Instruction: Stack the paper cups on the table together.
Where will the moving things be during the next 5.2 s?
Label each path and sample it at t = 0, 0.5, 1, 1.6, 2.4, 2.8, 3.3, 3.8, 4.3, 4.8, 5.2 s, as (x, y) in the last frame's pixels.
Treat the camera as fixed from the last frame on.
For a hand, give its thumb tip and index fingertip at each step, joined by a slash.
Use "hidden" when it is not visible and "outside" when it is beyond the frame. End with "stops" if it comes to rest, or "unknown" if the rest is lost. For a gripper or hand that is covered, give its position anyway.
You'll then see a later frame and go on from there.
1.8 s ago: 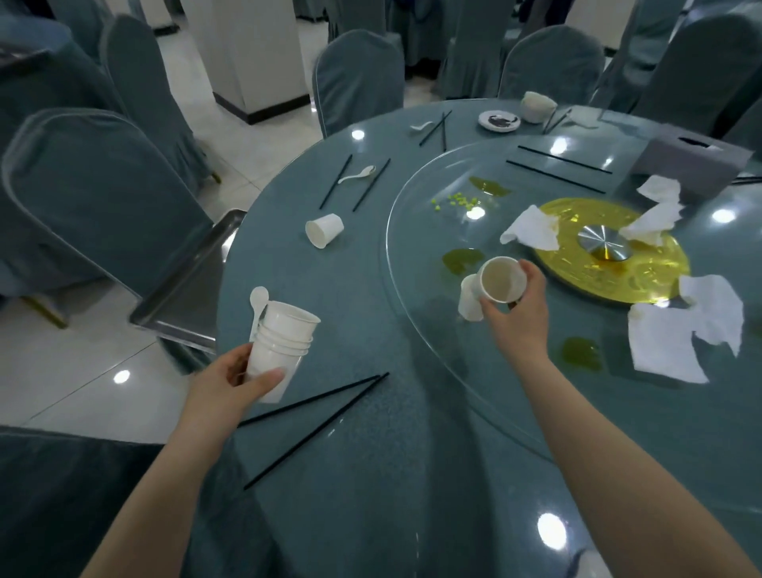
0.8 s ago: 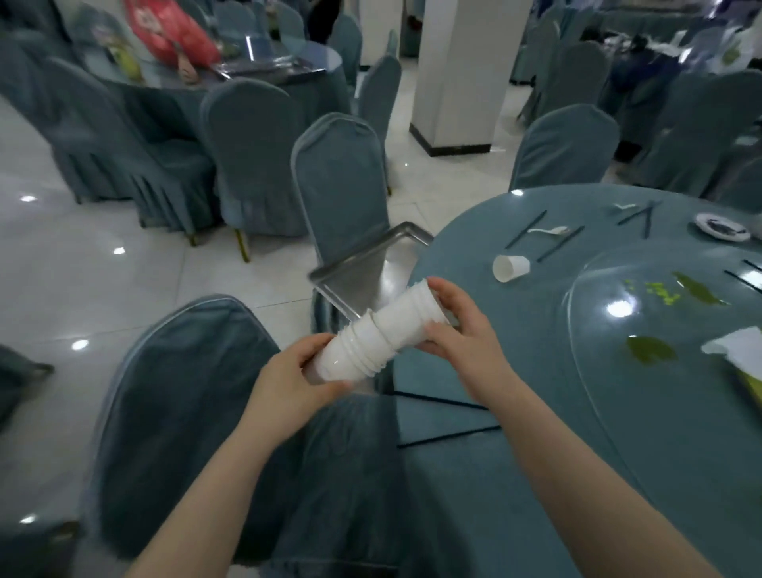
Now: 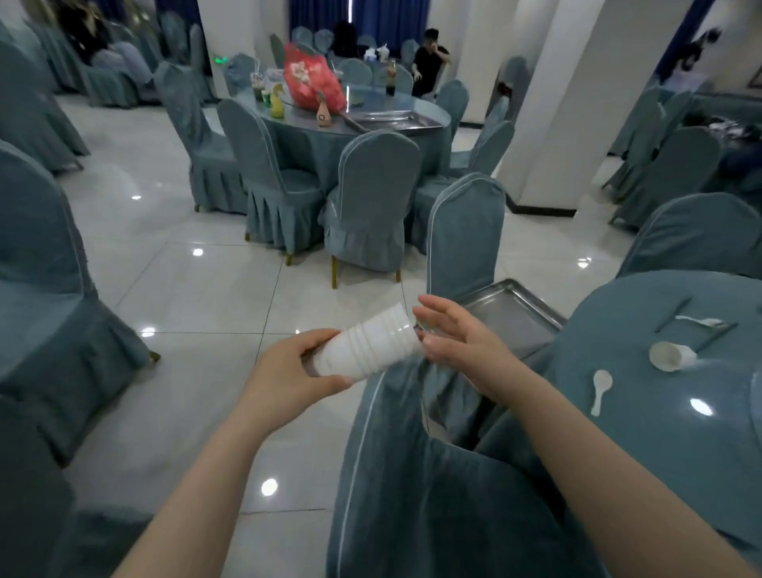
tall stack of white paper cups: (363, 347) (192, 275) (239, 202) (403, 168) (560, 189) (587, 210) (558, 199) (483, 140) (425, 114) (434, 115) (474, 124)
single white paper cup: (673, 356) (673, 356) (673, 356) (673, 356) (673, 356) (674, 354) (598, 271) (521, 163) (448, 105) hidden hidden
left hand: (351, 385)/(346, 337) (185, 300)/(173, 272) (239, 218)/(232, 197) (397, 183)/(400, 165) (547, 199)/(559, 185) (575, 219)/(585, 207) (550, 208)/(556, 195) (471, 152)/(482, 134) (413, 124)/(424, 108) (424, 122)/(434, 111) (463, 130)/(474, 122)
right hand: (419, 342)/(417, 299) (285, 283)/(288, 263) (334, 220)/(335, 207) (465, 228)/(473, 221) (594, 313)/(621, 322) (647, 338)/(683, 356) (602, 268)/(617, 265) (525, 163)/(533, 148) (452, 103)/(456, 87) (445, 114)/(449, 105) (492, 127)/(496, 122)

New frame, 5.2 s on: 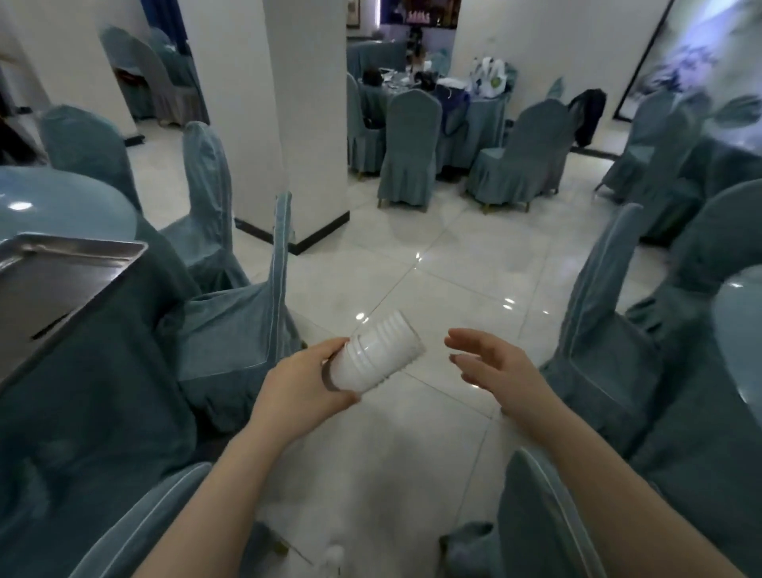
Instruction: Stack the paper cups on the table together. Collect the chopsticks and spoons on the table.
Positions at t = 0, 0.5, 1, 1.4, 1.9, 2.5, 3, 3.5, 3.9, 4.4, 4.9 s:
tall stack of white paper cups: (375, 354) (428, 239) (487, 192) (537, 160) (611, 145) (698, 161) outside outside outside stops
left hand: (360, 398)/(360, 343) (415, 264)/(422, 236) (475, 207)/(484, 189) (525, 174)/(535, 160) (594, 149)/(608, 144) (683, 160)/(698, 159) (761, 176)/outside outside outside outside outside
right hand: (454, 354)/(448, 331) (439, 238)/(450, 220) (496, 191)/(505, 185) (546, 162)/(556, 154) (607, 147)/(628, 150) (695, 154)/(715, 165) outside outside outside outside outside

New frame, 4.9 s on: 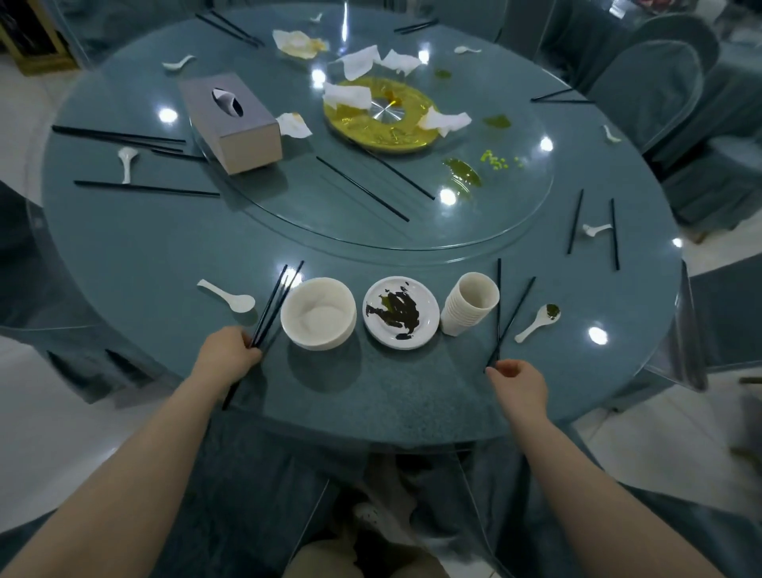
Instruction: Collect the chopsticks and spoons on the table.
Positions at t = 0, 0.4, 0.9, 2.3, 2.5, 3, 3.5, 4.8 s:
bunch of black chopsticks: (264, 328) (253, 327) (277, 323) (363, 259) (346, 246) (318, 190) (289, 203) (280, 254)
pair of black chopsticks: (505, 319) (505, 317) (480, 324) (377, 255) (356, 241) hidden hidden hidden
black chopstick: (401, 175) (401, 175) (401, 175) (401, 175) (401, 175) (401, 175) (401, 175) (307, 234)
black chopstick: (362, 188) (362, 188) (362, 188) (362, 188) (362, 188) (362, 188) (362, 188) (307, 233)
left hand: (251, 354)/(245, 357) (256, 349)/(259, 348) (275, 347)/(291, 335) (376, 245)/(403, 260) (357, 235)/(380, 245) (327, 184)/(349, 186) (310, 194)/(317, 193) (294, 239)/(314, 231)
right hand: (487, 366)/(495, 364) (474, 350)/(495, 361) (498, 371)/(500, 380) (430, 307)/(424, 308) (405, 288)/(407, 289) (418, 215)/(416, 213) (408, 184)/(424, 186) (347, 261)/(354, 271)

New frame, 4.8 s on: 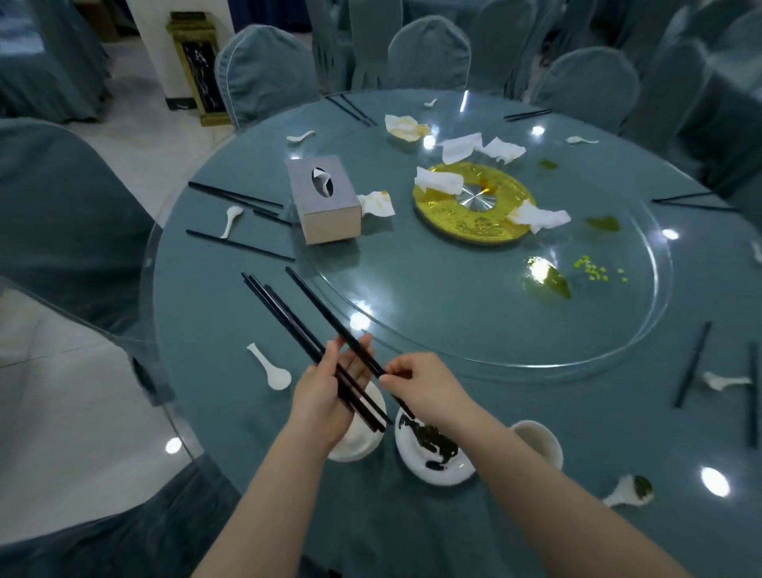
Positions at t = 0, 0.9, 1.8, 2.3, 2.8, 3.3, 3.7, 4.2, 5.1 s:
bunch of black chopsticks: (317, 352) (161, 392) (148, 409) (294, 399) (383, 399) (388, 419) (374, 447) outside outside
white ceramic spoon: (270, 368) (270, 368) (322, 386) (503, 514) (636, 509) (589, 504) (582, 507) (582, 507) hidden
left hand: (332, 341)/(355, 335) (171, 380)/(188, 372) (174, 387)/(187, 394) (324, 388)/(335, 396) (406, 389)/(416, 397) (409, 408)/(421, 417) (395, 427)/(404, 446) outside outside
right hand: (380, 379)/(385, 392) (283, 361)/(288, 361) (356, 381)/(346, 377) (525, 492)/(521, 488) (662, 510)/(665, 501) (591, 476)/(605, 489) (613, 483)/(613, 482) outside outside

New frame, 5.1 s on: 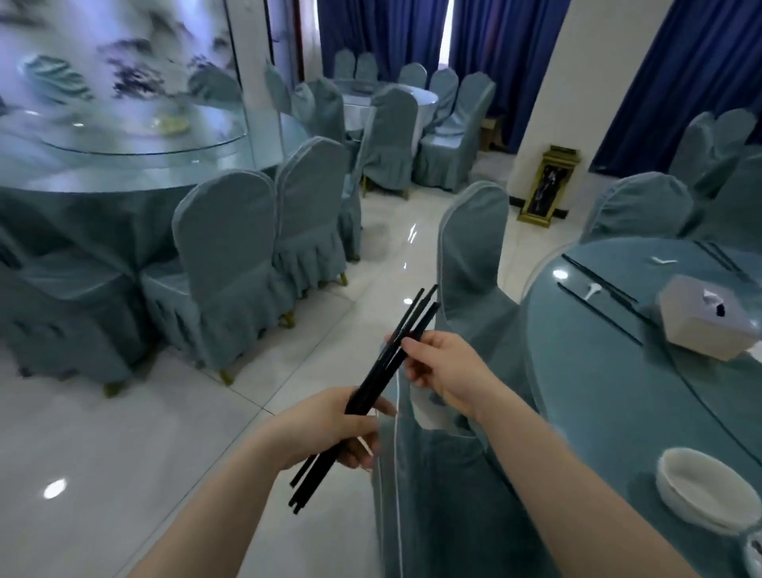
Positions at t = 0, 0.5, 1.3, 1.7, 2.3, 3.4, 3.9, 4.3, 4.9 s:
bunch of black chopsticks: (363, 399) (263, 303) (373, 203) (448, 180) (525, 204) (550, 216) (544, 213) (530, 208) (528, 212)
black chopstick: (599, 313) (599, 313) (599, 313) (599, 313) (591, 314) (607, 308) (613, 279) (587, 273) (595, 286)
black chopstick: (628, 305) (628, 305) (628, 305) (628, 305) (628, 305) (628, 305) (614, 274) (605, 276) (593, 280)
left hand: (380, 419)/(394, 413) (271, 315)/(273, 316) (382, 201)/(382, 206) (460, 178)/(461, 182) (536, 204)/(537, 209) (561, 218)/(563, 221) (554, 215)/(557, 218) (539, 210)/(542, 212) (536, 214)/(540, 215)
right hand: (400, 345)/(392, 351) (289, 259)/(287, 268) (434, 212)/(424, 215) (508, 231)/(504, 232) (588, 307)/(596, 307) (608, 302)/(607, 298) (618, 275)/(619, 279) (586, 265)/(584, 266) (608, 292)/(611, 290)

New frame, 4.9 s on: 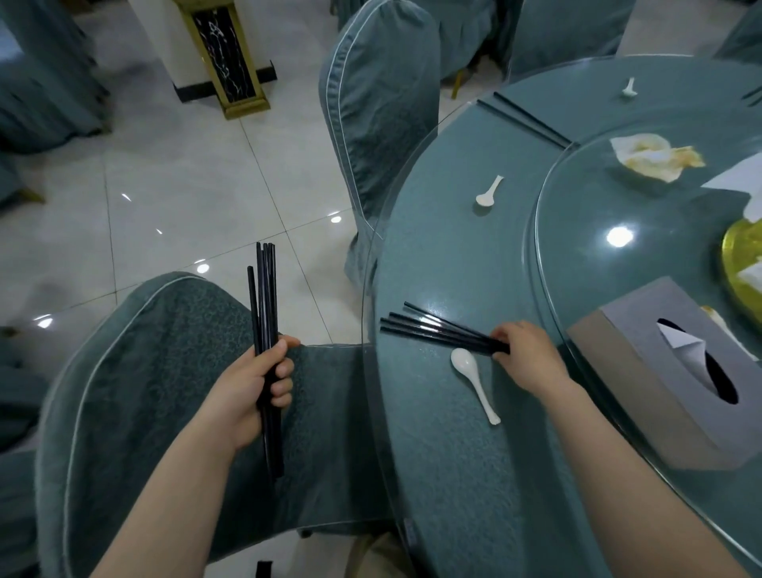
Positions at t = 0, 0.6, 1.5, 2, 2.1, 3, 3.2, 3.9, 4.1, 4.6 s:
bunch of black chopsticks: (268, 360) (283, 358) (356, 334) (352, 339) (353, 335) (353, 315) (331, 324) outside outside outside
black chopstick: (458, 329) (473, 325) (407, 322) (391, 335) hidden hidden hidden hidden hidden hidden
black chopstick: (455, 333) (464, 326) (399, 321) (384, 334) hidden hidden hidden hidden hidden hidden
pair of black chopsticks: (448, 337) (457, 325) (393, 314) (376, 326) hidden hidden hidden hidden hidden hidden
stained white ceramic spoon: (473, 380) (473, 380) (473, 380) (473, 380) (473, 380) (473, 380) (466, 367) (319, 332) (133, 319) outside
left hand: (288, 341)/(299, 343) (305, 339)/(311, 343) (367, 303)/(386, 310) (354, 296)/(368, 323) (369, 297)/(374, 325) (377, 301)/(379, 309) (345, 300)/(349, 315) outside/(2, 372) outside outside
right hand: (495, 353)/(493, 337) (504, 354)/(507, 351) (402, 332)/(400, 342) (386, 344)/(389, 359) (378, 351)/(386, 363) (452, 340)/(407, 346) (461, 377)/(458, 371) (304, 356)/(295, 362) (92, 369)/(77, 366) outside

